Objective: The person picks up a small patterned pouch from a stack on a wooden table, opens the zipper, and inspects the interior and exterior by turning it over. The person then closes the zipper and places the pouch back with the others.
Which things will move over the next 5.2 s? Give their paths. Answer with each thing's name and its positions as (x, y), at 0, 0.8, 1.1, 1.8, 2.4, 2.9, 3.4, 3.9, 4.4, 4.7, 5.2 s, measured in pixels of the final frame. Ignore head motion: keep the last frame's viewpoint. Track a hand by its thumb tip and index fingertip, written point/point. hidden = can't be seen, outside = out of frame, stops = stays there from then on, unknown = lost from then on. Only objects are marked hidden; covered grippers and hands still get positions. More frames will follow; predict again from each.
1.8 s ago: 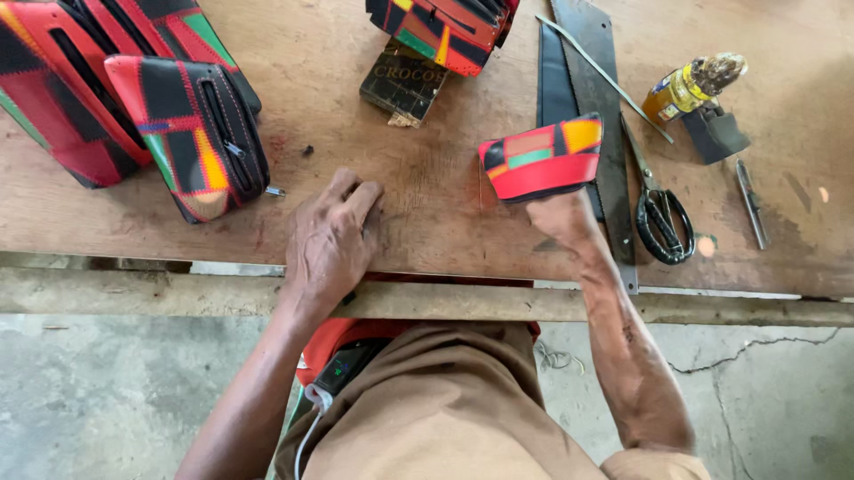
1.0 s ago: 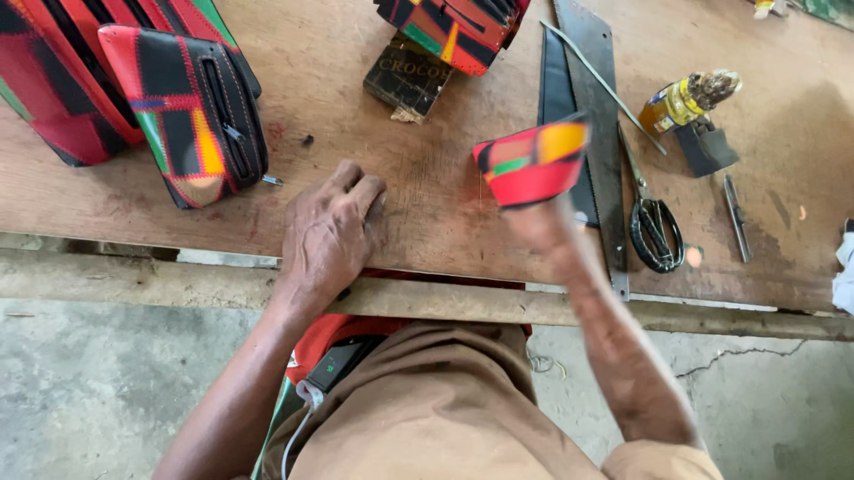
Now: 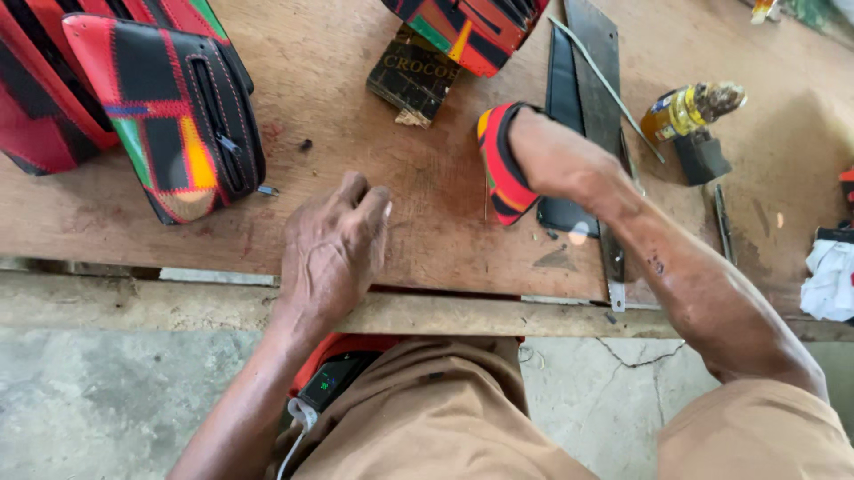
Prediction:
patchwork zip pouch with yellow corner patch: (502, 163) (495, 159) (527, 156) (508, 136) (555, 182) (571, 190) (548, 217) (571, 196) (575, 213) (528, 196) (526, 236)
left hand: (383, 215)/(378, 209) (362, 224)/(358, 213) (356, 233)/(359, 212) (360, 219)/(360, 201) (507, 211)/(525, 151) (431, 222)/(438, 195) (439, 223)/(442, 198) (436, 224)/(440, 198) (437, 224)/(444, 198) (442, 217)/(446, 189) (486, 226)/(498, 192)
right hand: (513, 176)/(509, 158) (495, 171)/(478, 154) (524, 174)/(506, 147) (513, 169)/(513, 156) (540, 195)/(546, 158) (524, 219)/(536, 199) (519, 218)/(528, 199) (524, 200)/(529, 187) (555, 239)/(541, 216) (519, 208)/(516, 184) (534, 233)/(510, 207)

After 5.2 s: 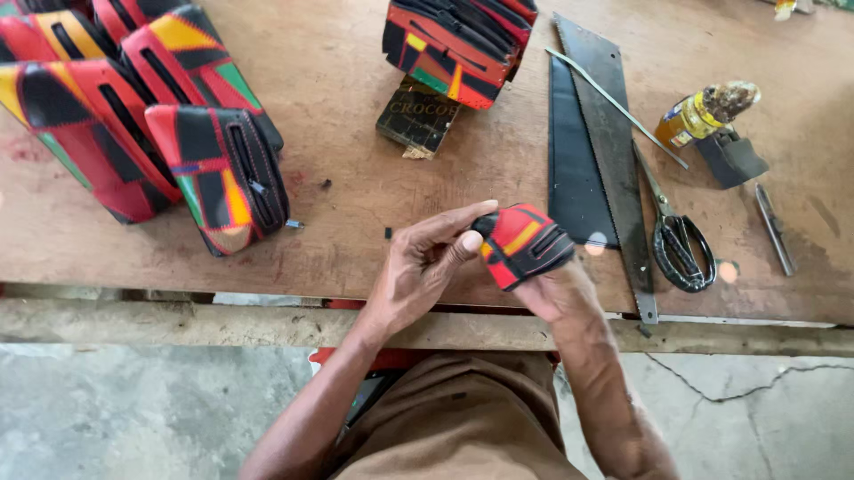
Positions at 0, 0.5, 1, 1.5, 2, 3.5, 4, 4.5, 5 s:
patchwork zip pouch with yellow corner patch: (523, 245) (533, 248) (523, 249) (530, 235) (521, 227) (513, 226) (515, 230) (553, 271) (546, 263)
left hand: (479, 239)/(490, 208) (532, 277)/(525, 212) (527, 292)/(505, 236) (515, 271)/(513, 228) (460, 230)/(470, 230) (496, 262)/(508, 243) (493, 278)/(451, 181) (519, 300)/(523, 221) (525, 299)/(526, 261)
right hand: (531, 241)/(512, 220) (531, 230)/(506, 214) (582, 292)/(584, 220) (523, 274)/(532, 219) (510, 299)/(589, 178) (516, 266)/(524, 241) (568, 260)/(556, 191) (561, 315)/(566, 233) (555, 311)/(555, 259)

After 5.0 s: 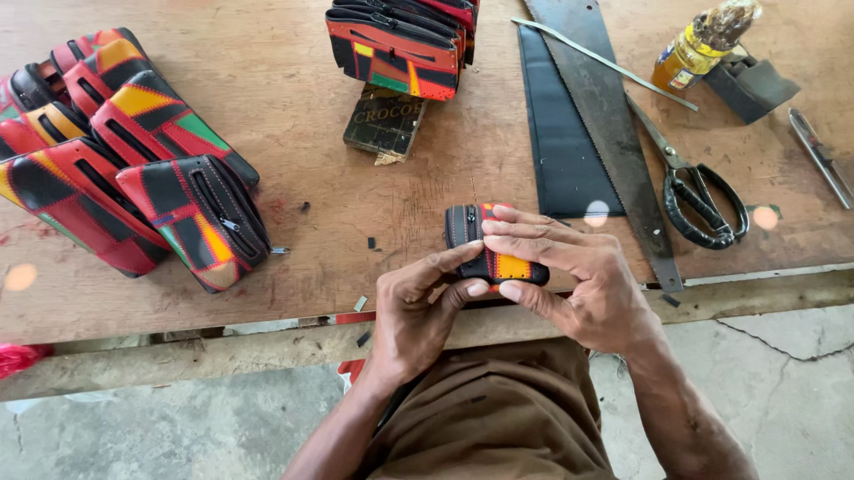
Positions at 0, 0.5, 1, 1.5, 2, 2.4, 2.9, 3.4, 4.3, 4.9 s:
patchwork zip pouch with yellow corner patch: (491, 245) (484, 231) (442, 260) (453, 257) (446, 236) (442, 290) (477, 302) (480, 266) (473, 264) (424, 280)
left hand: (481, 285)/(476, 246) (475, 256)/(474, 236) (452, 260)/(445, 196) (461, 303)/(442, 232) (451, 274)/(443, 241) (451, 289)/(422, 219) (485, 297)/(445, 239) (475, 316)/(447, 225) (444, 307)/(457, 229) (384, 312)/(383, 262)
right hand: (503, 294)/(492, 240) (490, 266)/(485, 239) (472, 294)/(485, 253) (475, 312)/(483, 220) (462, 270)/(463, 242) (505, 230)/(496, 187) (480, 247)/(504, 229) (529, 216)/(548, 228) (512, 238)/(518, 172) (444, 312)/(437, 239)

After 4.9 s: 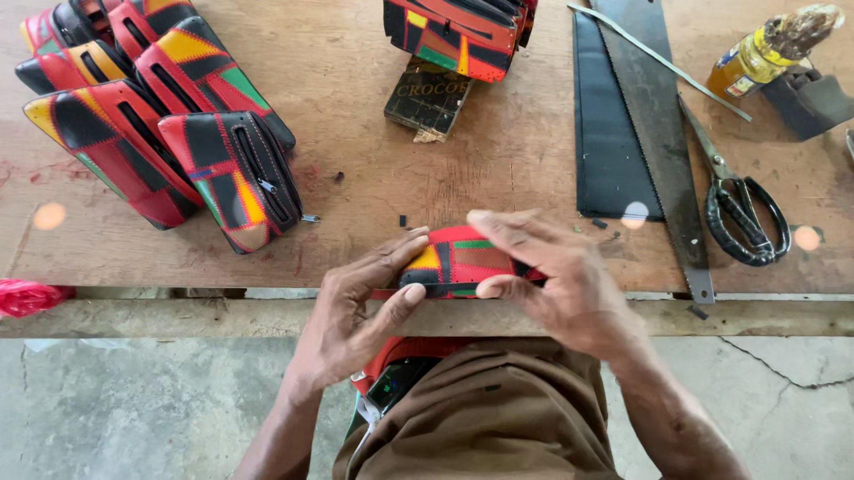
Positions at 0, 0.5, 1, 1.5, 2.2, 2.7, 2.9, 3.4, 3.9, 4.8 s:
patchwork zip pouch with yellow corner patch: (464, 261) (465, 276) (494, 265) (485, 247) (492, 241) (476, 235) (479, 232) (514, 235) (506, 247) (511, 236)
left hand: (420, 291)/(421, 239) (442, 287)/(444, 267) (477, 281)/(473, 241) (458, 257)/(450, 236) (447, 289)/(433, 226) (469, 267)/(459, 225) (471, 257)/(465, 234) (470, 247)/(470, 225) (502, 249)/(494, 232) (494, 265)/(483, 210)
right hand: (482, 297)/(481, 221) (461, 284)/(462, 257) (507, 294)/(499, 233) (496, 257)/(517, 199) (509, 281)/(481, 222) (489, 276)/(482, 214) (493, 263)/(491, 219) (518, 271)/(517, 198) (512, 253)/(500, 225) (538, 278)/(533, 252)

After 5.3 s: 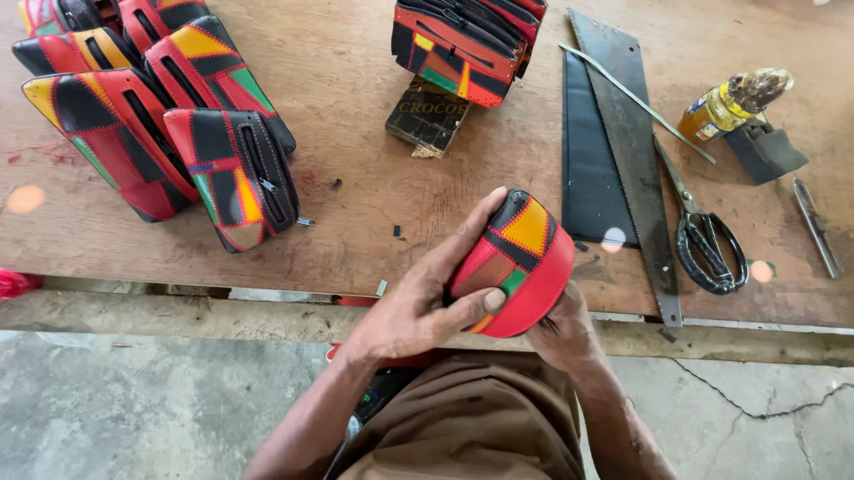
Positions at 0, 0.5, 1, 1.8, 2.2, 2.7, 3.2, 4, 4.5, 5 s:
patchwork zip pouch with yellow corner patch: (512, 264) (523, 274) (519, 305) (548, 305) (532, 293) (489, 229) (530, 270) (555, 327) (541, 314) (543, 308)
left hand: (503, 300)/(500, 195) (519, 311)/(511, 206) (534, 331)/(527, 273) (555, 321)/(523, 237) (525, 283)/(512, 202) (454, 208)/(442, 178) (524, 277)/(504, 215) (550, 338)/(552, 257) (541, 328)/(525, 228) (512, 281)/(526, 241)
right hand: (512, 297)/(506, 279) (519, 314)/(514, 285) (515, 347)/(509, 306) (558, 251)/(580, 237) (556, 242)/(575, 226) (542, 286)/(536, 269) (616, 254)/(585, 241) (568, 278)/(592, 262) (555, 261)/(588, 246) (536, 250)/(547, 235)

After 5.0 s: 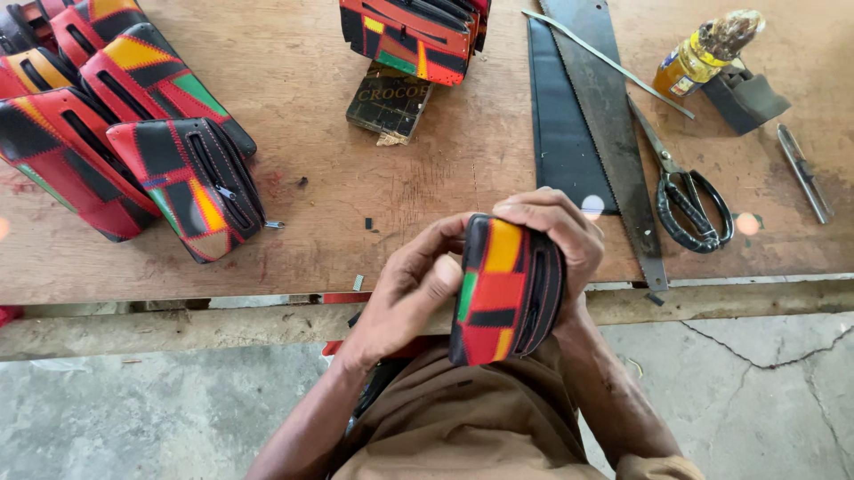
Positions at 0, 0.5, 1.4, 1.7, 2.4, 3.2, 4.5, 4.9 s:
patchwork zip pouch with yellow corner patch: (506, 288) (505, 261) (493, 242) (465, 235) (370, 207) (201, 152) (236, 143) (236, 143)
patchwork zip pouch with blue stripe: (187, 187) (187, 187) (187, 187) (187, 187) (187, 187) (130, 185) (140, 170) (140, 170)
left hand: (464, 265)/(483, 221) (484, 282)/(474, 199) (474, 267)/(463, 197) (460, 262)/(452, 226) (186, 220)/(54, 202) (124, 215)/(63, 206) (489, 10)/outside (497, 1)/outside
right hand: (495, 229)/(504, 212) (509, 204)/(522, 193) (525, 248)/(504, 225) (515, 252)/(483, 224) (388, 248)/(393, 191) (192, 164)/(168, 111) outside unknown

